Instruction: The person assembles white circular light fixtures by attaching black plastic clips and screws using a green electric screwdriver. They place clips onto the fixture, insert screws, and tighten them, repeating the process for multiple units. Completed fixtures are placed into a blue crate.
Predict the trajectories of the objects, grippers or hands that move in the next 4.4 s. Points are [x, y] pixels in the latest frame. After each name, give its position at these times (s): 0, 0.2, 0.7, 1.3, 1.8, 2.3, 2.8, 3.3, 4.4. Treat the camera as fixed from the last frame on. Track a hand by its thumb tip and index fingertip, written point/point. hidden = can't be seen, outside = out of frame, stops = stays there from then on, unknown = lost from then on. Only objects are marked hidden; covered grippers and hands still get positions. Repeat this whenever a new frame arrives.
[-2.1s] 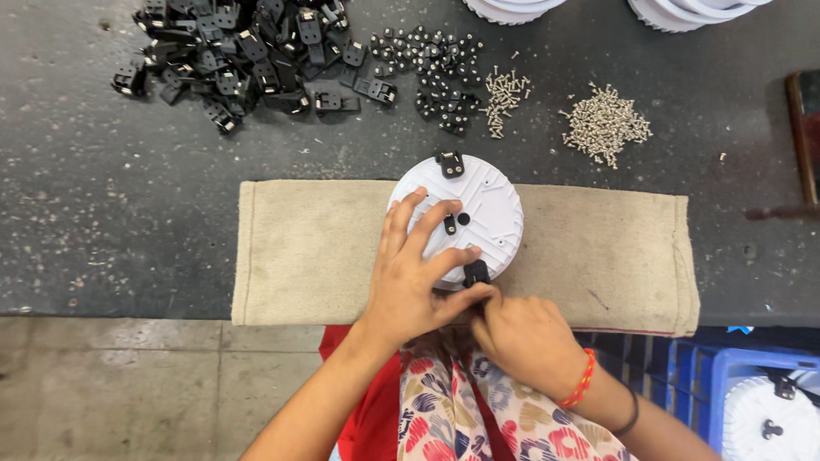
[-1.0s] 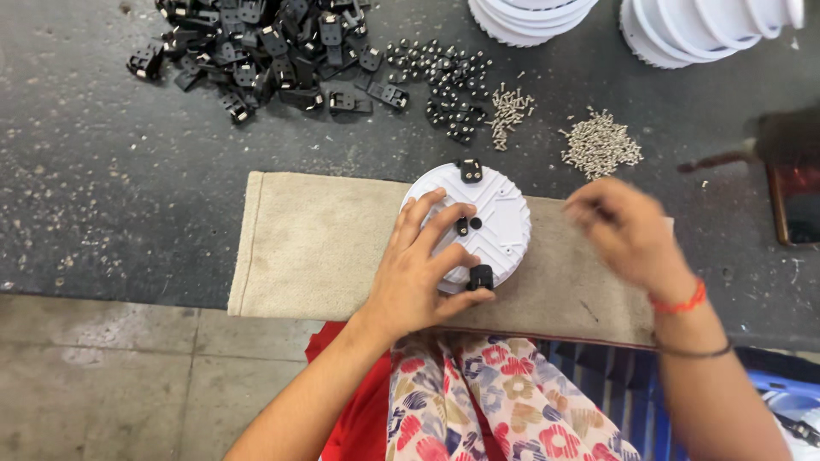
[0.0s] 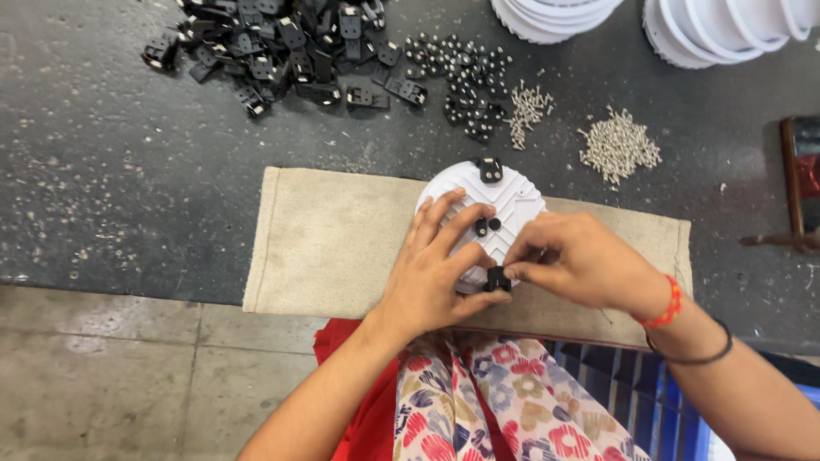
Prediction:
black plastic spring clip: [497, 279] [499, 280] [503, 272] [482, 281] [502, 265] [502, 269] [498, 275] [496, 275] [512, 251]
white circular light fixture: [482, 225] [484, 227] [490, 223] [468, 230] [490, 221] [489, 222] [482, 226] [480, 226] [500, 208]
small silver screw: [505, 273] [508, 273] [514, 261] [487, 275] [493, 273] [499, 271] [504, 270] [503, 269] hidden
left hand: [504, 299]/[481, 264] [504, 298]/[483, 265] [508, 289]/[488, 256] [487, 301]/[472, 267] [506, 285]/[485, 256] [506, 291]/[486, 257] [504, 295]/[482, 264] [501, 295]/[480, 264] [513, 271]/[496, 241]
right hand: [514, 276]/[512, 262] [514, 277]/[513, 262] [519, 260]/[524, 244] [629, 197]/[628, 188] [611, 170]/[613, 171] [623, 181]/[627, 171] stops

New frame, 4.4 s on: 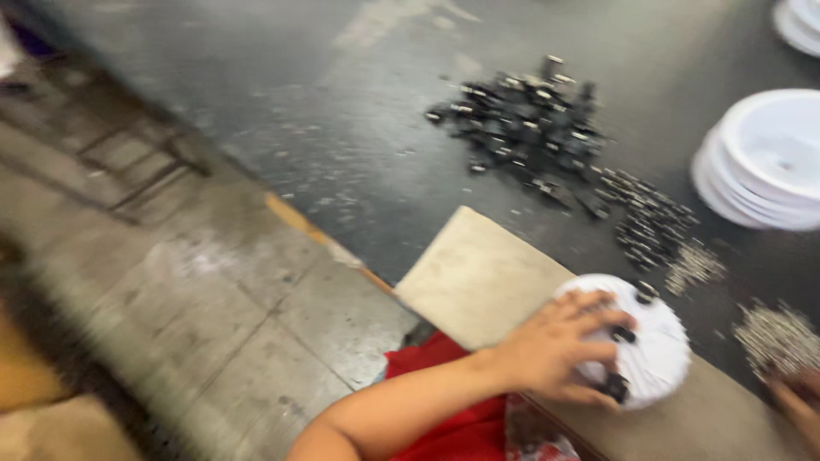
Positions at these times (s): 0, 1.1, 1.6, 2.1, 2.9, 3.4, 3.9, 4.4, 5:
black plastic spring clip: [614, 387] [591, 399] [595, 402] [598, 402] [601, 399] [613, 403] stops
white circular light fixture: [619, 341] [597, 343] [599, 345] [601, 345] [603, 346] [610, 346] stops
small silver screw: hidden hidden hidden hidden [611, 397] [622, 399] stops
small silver screw: hidden [597, 392] [594, 389] [600, 393] [602, 392] [613, 394] stops
left hand: [607, 407]/[601, 369] [589, 419]/[586, 367] [593, 423]/[591, 367] [597, 424]/[584, 369] [600, 421]/[588, 369] [610, 425]/[594, 372] stops

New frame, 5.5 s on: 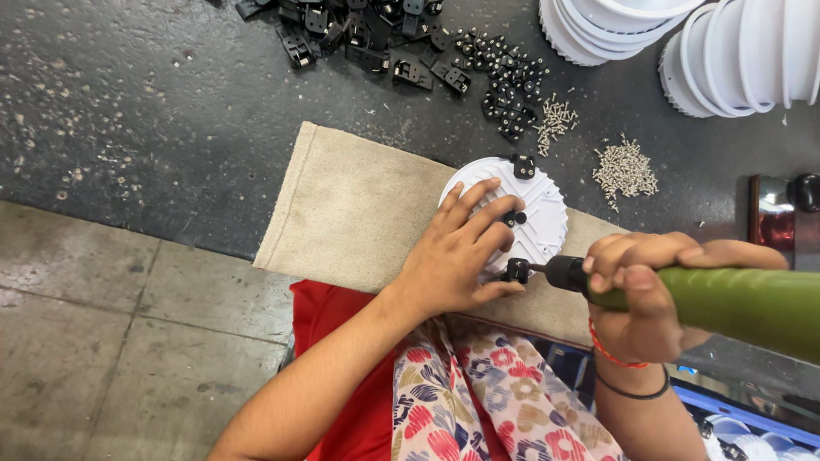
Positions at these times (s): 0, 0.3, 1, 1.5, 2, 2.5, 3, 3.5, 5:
black plastic spring clip: [516, 270] [517, 271] [494, 266] [451, 247] [450, 252] [466, 261] [508, 276] [518, 279] [519, 278]
green electric screwdriver: [705, 295] [699, 273] outside outside outside outside outside [761, 326] [740, 283]
white circular light fixture: [504, 220] [504, 220] [488, 216] [468, 207] [468, 217] [472, 222] [499, 231] [508, 231] [509, 232]
small silver screw: [524, 266] [523, 265] [487, 248] [465, 237] [463, 242] [476, 254] [516, 269] [525, 272] [527, 272]
small silver screw: [516, 264] [515, 264] [479, 245] [456, 233] [456, 238] [468, 252] [508, 268] [517, 270] [519, 270]
left hand: [520, 289]/[498, 248] [520, 290]/[497, 247] [497, 279]/[471, 236] [454, 259]/[432, 244] [458, 268]/[429, 277] [464, 271]/[457, 302] [508, 288]/[501, 325] [518, 291]/[509, 325] [519, 290]/[506, 325]
right hand: [640, 263]/[707, 249] [620, 250]/[677, 238] [798, 296]/outside outside outside outside [729, 262]/[796, 238] [717, 284]/[780, 262] [782, 275]/[797, 266]

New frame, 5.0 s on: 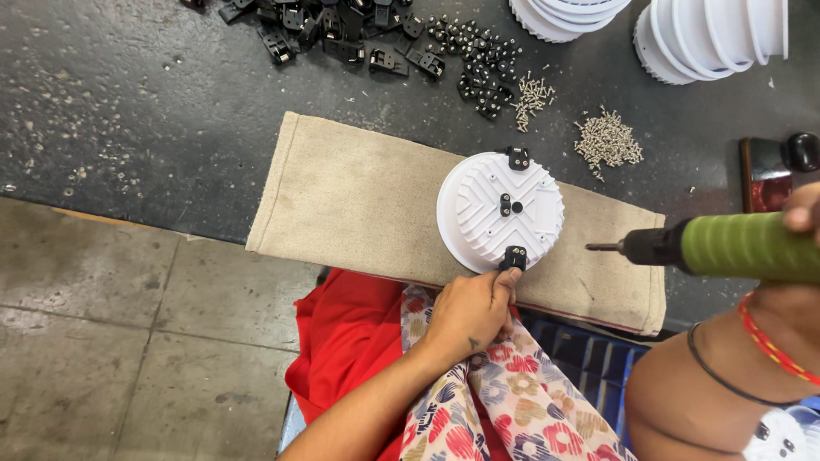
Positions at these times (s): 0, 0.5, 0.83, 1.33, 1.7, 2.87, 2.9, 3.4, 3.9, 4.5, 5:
black plastic spring clip: [514, 259] [516, 261] [517, 261] [519, 267] [516, 262] [494, 255] [495, 256] [499, 256] [503, 257] stops
green electric screwdriver: [737, 246] [684, 253] [666, 252] [653, 239] [672, 239] outside outside [753, 241] [720, 240] [711, 219] [699, 239]
small silver screw: [521, 252] [524, 253] [524, 255] [528, 260] [524, 254] [501, 249] [502, 248] [507, 250] [512, 251] stops
small silver screw: [514, 251] [517, 252] [517, 252] [520, 260] [516, 253] [494, 247] [494, 248] [500, 248] [504, 249] stops
left hand: [514, 270]/[506, 307] [514, 273]/[510, 314] [516, 273]/[509, 312] [518, 276]/[514, 318] [514, 275]/[512, 314] [494, 266]/[487, 305] [494, 266]/[487, 305] [498, 268]/[492, 306] [501, 268]/[494, 306] stops
right hand: [785, 238]/[800, 228] [760, 248]/[764, 217] [750, 259]/[760, 217] [746, 283]/[770, 221] [723, 270]/[753, 219] [717, 242]/[789, 207] [719, 240]/[787, 208] [705, 242]/[771, 204] [723, 250]/[781, 209] [728, 233]/[782, 158] [726, 248]/[784, 174]

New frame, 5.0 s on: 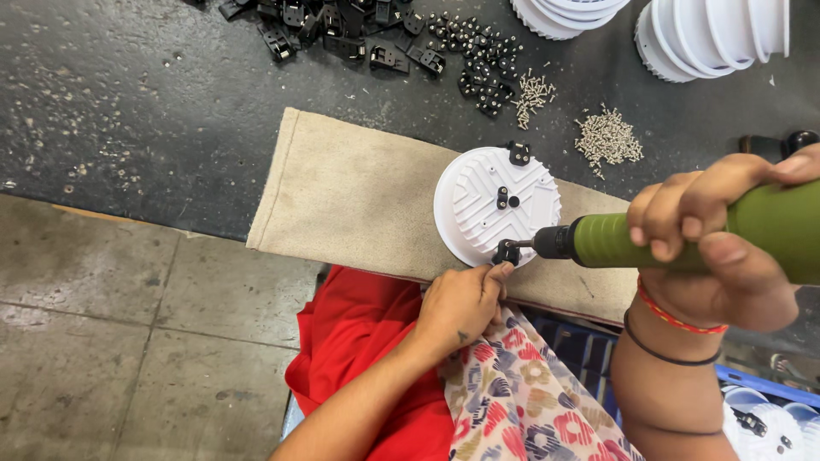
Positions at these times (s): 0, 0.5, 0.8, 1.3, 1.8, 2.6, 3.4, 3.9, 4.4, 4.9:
black plastic spring clip: [507, 252] [509, 253] [513, 242] [553, 195] [571, 130] [569, 133] [571, 126] [570, 140] [564, 138] [566, 147]
green electric screwdriver: [698, 237] [674, 210] [704, 222] outside stops
white circular light fixture: [497, 209] [496, 209] [499, 211] [529, 205] stops
left hand: [504, 265]/[498, 301] [507, 266]/[501, 299] [515, 251]/[505, 288] [555, 169]/[514, 224] [605, 95]/[548, 142] [599, 98]/[551, 144] [599, 91]/[556, 142] [598, 109]/[540, 148] [590, 106]/[541, 137] [595, 133]/[556, 149]
right hand: [726, 246]/[784, 172] [708, 235]/[750, 140] outside/[811, 195] [664, 179]/[634, 166] [580, 119]/[571, 115] [571, 141]/[573, 138] [568, 135]/[568, 130] [573, 148]/[571, 147] [568, 144]/[566, 144] [564, 136]/[564, 129]

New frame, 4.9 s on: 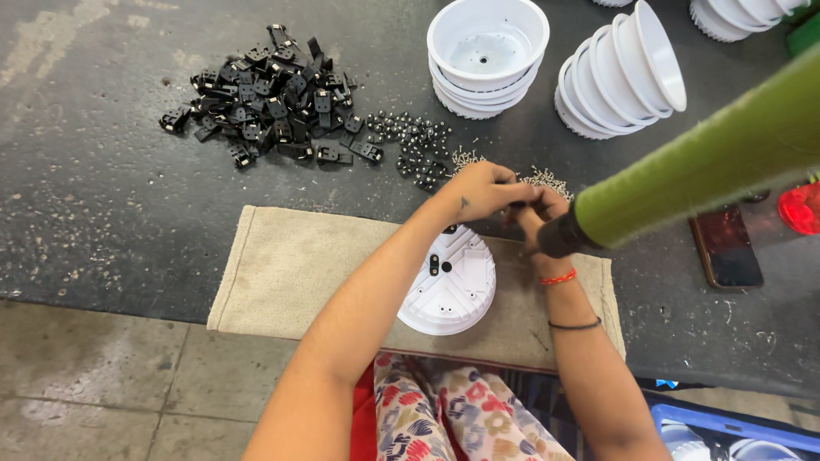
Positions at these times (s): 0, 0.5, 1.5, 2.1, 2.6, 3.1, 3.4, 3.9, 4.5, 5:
black plastic spring clip: [518, 205] [491, 135] [461, 350] [462, 354] [421, 386] [417, 392] [419, 317] [435, 298] [442, 308] [441, 305]
white circular light fixture: [443, 279] [443, 279] [443, 279] [443, 279] [443, 279] [443, 279] [443, 279] [414, 254] [409, 247] [405, 246]
left hand: [539, 191]/[510, 207] [490, 131]/[486, 154] [455, 373]/[449, 352] [444, 393]/[454, 374] [433, 409]/[434, 380] [426, 419]/[416, 389] [434, 333]/[417, 306] [452, 310]/[432, 249] [454, 318]/[436, 278] [455, 320]/[438, 278]
right hand: [514, 195]/[513, 189] [560, 180]/[560, 179] [469, 354]/[452, 342] [452, 371]/[456, 332] [438, 412]/[422, 376] [437, 412]/[436, 385] [425, 347]/[431, 341] [435, 327]/[436, 351] [425, 359]/[449, 368] [526, 242]/[522, 236]

